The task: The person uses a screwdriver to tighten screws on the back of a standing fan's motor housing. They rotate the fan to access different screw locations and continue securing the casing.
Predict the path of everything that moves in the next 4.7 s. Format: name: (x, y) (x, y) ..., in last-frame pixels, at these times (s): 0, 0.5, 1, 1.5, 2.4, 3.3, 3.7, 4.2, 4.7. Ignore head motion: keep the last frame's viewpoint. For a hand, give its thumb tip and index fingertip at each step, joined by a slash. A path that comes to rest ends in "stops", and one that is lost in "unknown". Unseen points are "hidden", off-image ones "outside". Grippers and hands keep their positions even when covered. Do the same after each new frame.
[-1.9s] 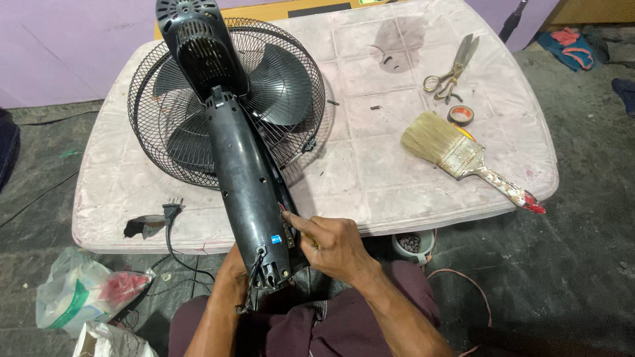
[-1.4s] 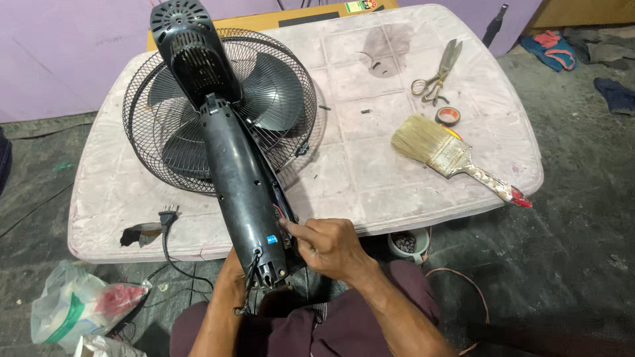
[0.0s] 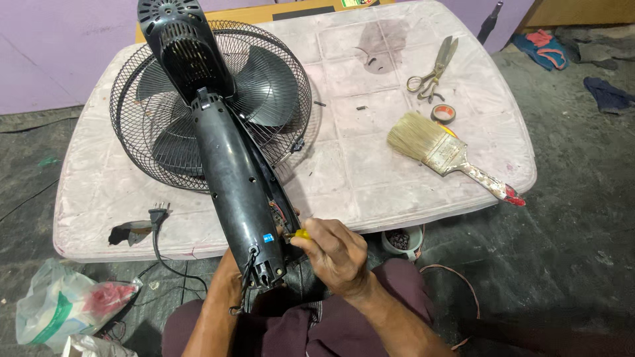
yellow-handled screwdriver: (300, 234) (295, 237) (298, 234) (313, 229) (300, 234) (326, 210) (268, 157) (290, 156) (284, 156)
left hand: (276, 232)/(280, 225) (274, 231)/(281, 223) (275, 228)/(282, 222) (276, 225)/(283, 220) (277, 228)/(283, 227) (280, 224)/(287, 212) (275, 226)/(281, 214) (276, 217)/(281, 206) (276, 210)/(281, 199)
right hand: (291, 242)/(308, 219) (294, 243)/(293, 227) (293, 241)/(298, 225) (313, 236)/(321, 213) (309, 243)/(301, 235) (324, 212)/(336, 190) (259, 160)/(257, 132) (278, 163)/(284, 143) (273, 163)/(280, 143)

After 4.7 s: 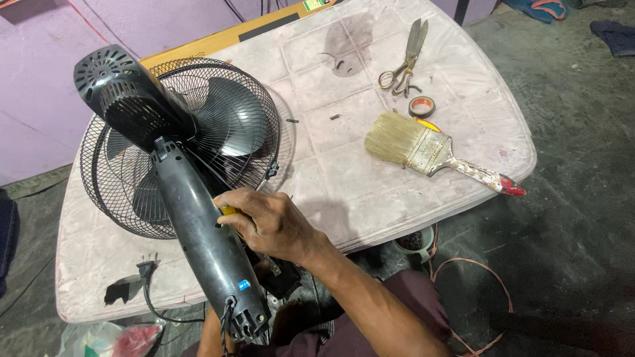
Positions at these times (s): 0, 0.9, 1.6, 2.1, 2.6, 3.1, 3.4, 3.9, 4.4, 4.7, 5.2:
black electric fan: (176, 179) (171, 180) (176, 181) (175, 181) (177, 180) (176, 179) (173, 181) (173, 181) (167, 190) (174, 191) (138, 207)
yellow-handled screwdriver: (228, 211) (224, 213) (228, 219) (229, 221) (232, 225) (229, 226) (274, 176) (268, 229) (279, 209) (271, 241) hidden
left hand: (248, 256)/(254, 240) (246, 250)/(253, 234) (247, 250)/(253, 234) (245, 251)/(251, 233) (245, 252)/(250, 235) (245, 254)/(250, 236) (245, 254)/(250, 235) (242, 263)/(247, 244) (243, 258)/(247, 237) (245, 261)/(250, 239) (231, 271)/(245, 243)
right hand: (219, 219)/(219, 200) (224, 222)/(209, 203) (230, 229)/(212, 204) (233, 228)/(212, 203) (230, 230)/(214, 215) (226, 232)/(217, 217) (279, 168)/(275, 149) (261, 242)/(267, 226) (249, 217)/(246, 198) (234, 258)/(249, 247) outside/(205, 255)

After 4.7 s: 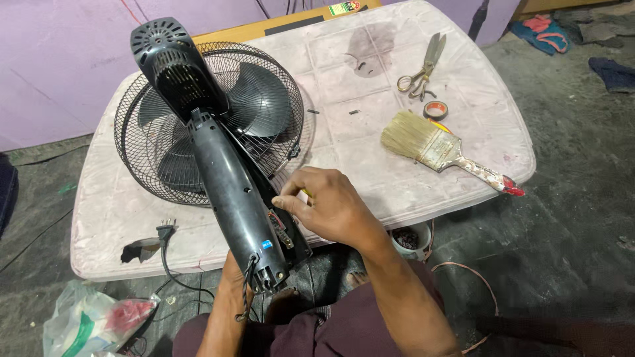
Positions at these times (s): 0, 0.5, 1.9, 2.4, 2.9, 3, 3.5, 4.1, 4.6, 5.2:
black electric fan: (209, 151) (187, 154) (190, 160) (200, 155) (190, 154) (186, 156) (175, 160) (166, 162) (167, 163) (182, 154)
yellow-handled screwdriver: (307, 193) hidden (281, 259) (283, 262) (275, 258) (274, 261) (270, 272) (262, 276) (267, 283) (292, 285)
left hand: (267, 222)/(271, 206) (259, 225)/(269, 206) (219, 200)/(247, 189) (245, 189)/(260, 193) (214, 199)/(239, 187) (205, 202)/(231, 189) (199, 209)/(224, 187) (190, 215)/(207, 179) (207, 227)/(215, 187) (204, 227)/(229, 189)
right hand: (274, 203)/(286, 197) (238, 311)/(247, 200) (252, 279)/(260, 222) (254, 282)/(265, 227) (247, 281)/(259, 227) (246, 281)/(257, 227) (240, 287)/(248, 234) (232, 286)/(241, 236) (236, 298)/(246, 242) (273, 252)/(267, 286)

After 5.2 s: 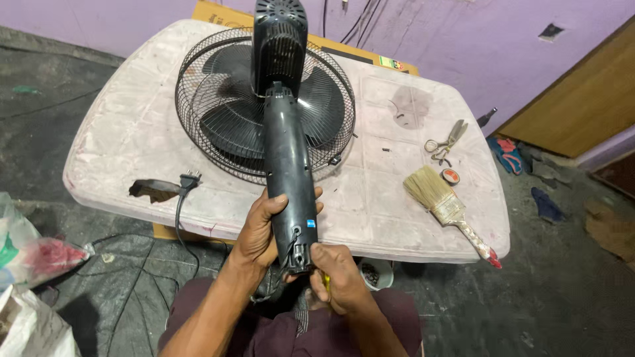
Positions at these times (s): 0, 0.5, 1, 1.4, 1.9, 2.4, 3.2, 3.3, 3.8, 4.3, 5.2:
black electric fan: (282, 127) (298, 128) (305, 123) (301, 128) (297, 126) (292, 116) (293, 126) (291, 122) (293, 100) (290, 98) (291, 114)
yellow-handled screwdriver: (326, 281) (357, 210) (328, 155) (320, 133) hidden hidden (361, 188) (361, 198) (341, 65) (320, 67) (313, 75)
left hand: (285, 199)/(301, 175) (285, 192)/(305, 193) (281, 179)/(295, 186) (289, 176)/(297, 178) (298, 173)/(300, 171) (297, 154)/(303, 155) (295, 143)/(300, 150) (294, 142)/(299, 150) (299, 143)/(299, 134) (298, 142)/(295, 131) (299, 148)/(297, 137)
right hand: (320, 245)/(297, 275) (344, 194)/(330, 207) (311, 143)/(309, 168) (303, 124)/(306, 148) (291, 110)/(295, 131) (295, 93)/(294, 117) (377, 174)/(371, 170) (381, 186)/(380, 182) (335, 62)/(360, 35) (308, 73)/(328, 46) (308, 79)/(315, 54)

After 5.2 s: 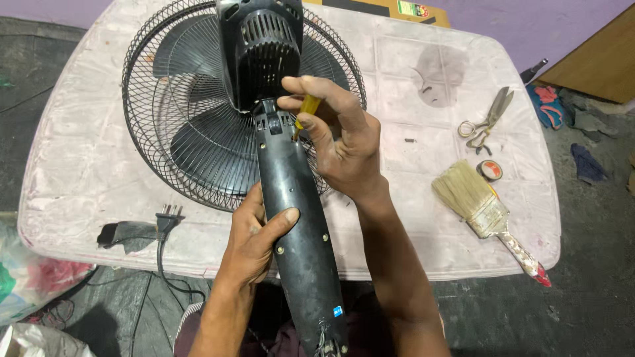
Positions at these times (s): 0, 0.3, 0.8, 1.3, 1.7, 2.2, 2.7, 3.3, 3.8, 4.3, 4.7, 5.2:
yellow-handled screwdriver: (306, 113) (300, 114) (300, 113) (296, 118) (290, 123) (292, 119) (291, 112) (287, 121) (283, 129) (283, 125) (282, 120) (287, 119)
right hand: (298, 118)/(305, 81) (297, 120)/(296, 85) (301, 102)/(302, 73) (284, 100)/(290, 74) (280, 107)/(282, 84) (276, 111)/(281, 84) (283, 113)/(278, 84) (286, 120)/(272, 79) (272, 112)/(265, 82) (278, 114)/(268, 83) (280, 120)/(265, 90) (280, 115)/(273, 90)

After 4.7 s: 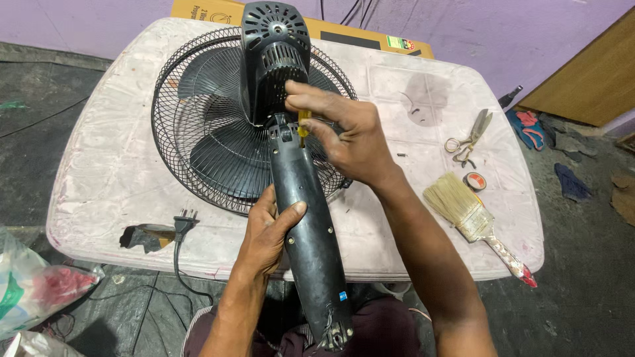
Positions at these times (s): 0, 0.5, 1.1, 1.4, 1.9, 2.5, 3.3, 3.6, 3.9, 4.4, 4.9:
yellow-handled screwdriver: (304, 123) (306, 124) (306, 125) (306, 124) (307, 121) (280, 122) (279, 124) stops
right hand: (302, 124)/(292, 100) (301, 121)/(297, 101) (302, 121)/(295, 102) (301, 122)/(297, 98) (302, 118)/(298, 85) (275, 122)/(269, 88) (258, 136)/(264, 92) (271, 120)/(264, 94) (265, 127)/(263, 100) (263, 128)/(258, 101) (261, 132)/(254, 108)

